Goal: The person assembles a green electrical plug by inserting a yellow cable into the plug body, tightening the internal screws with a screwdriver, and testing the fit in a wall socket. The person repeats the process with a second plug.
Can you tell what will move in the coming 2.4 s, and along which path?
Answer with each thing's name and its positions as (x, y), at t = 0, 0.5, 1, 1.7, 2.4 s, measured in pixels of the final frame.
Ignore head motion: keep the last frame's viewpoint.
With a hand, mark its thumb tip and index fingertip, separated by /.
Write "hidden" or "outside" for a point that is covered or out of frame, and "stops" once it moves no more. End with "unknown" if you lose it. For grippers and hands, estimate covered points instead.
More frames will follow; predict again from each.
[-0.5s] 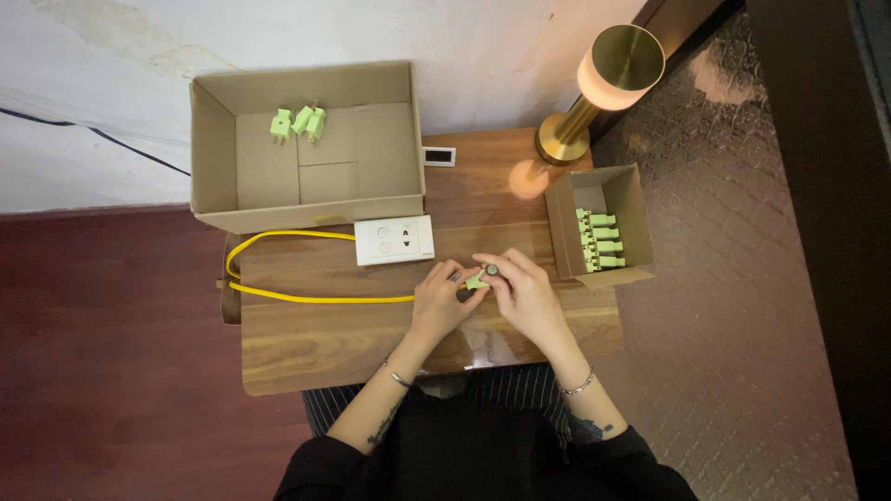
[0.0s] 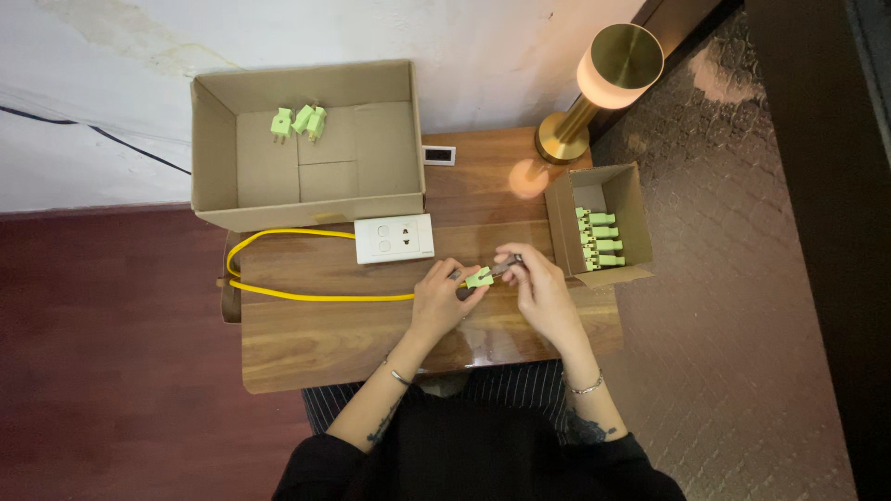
small screwdriver: (507, 263) (499, 271) (490, 269) (512, 269) (499, 270)
right hand: (516, 266)/(499, 252) (488, 274)/(482, 258) (480, 273)/(476, 259) (501, 270)/(498, 254) (506, 268)/(489, 253)

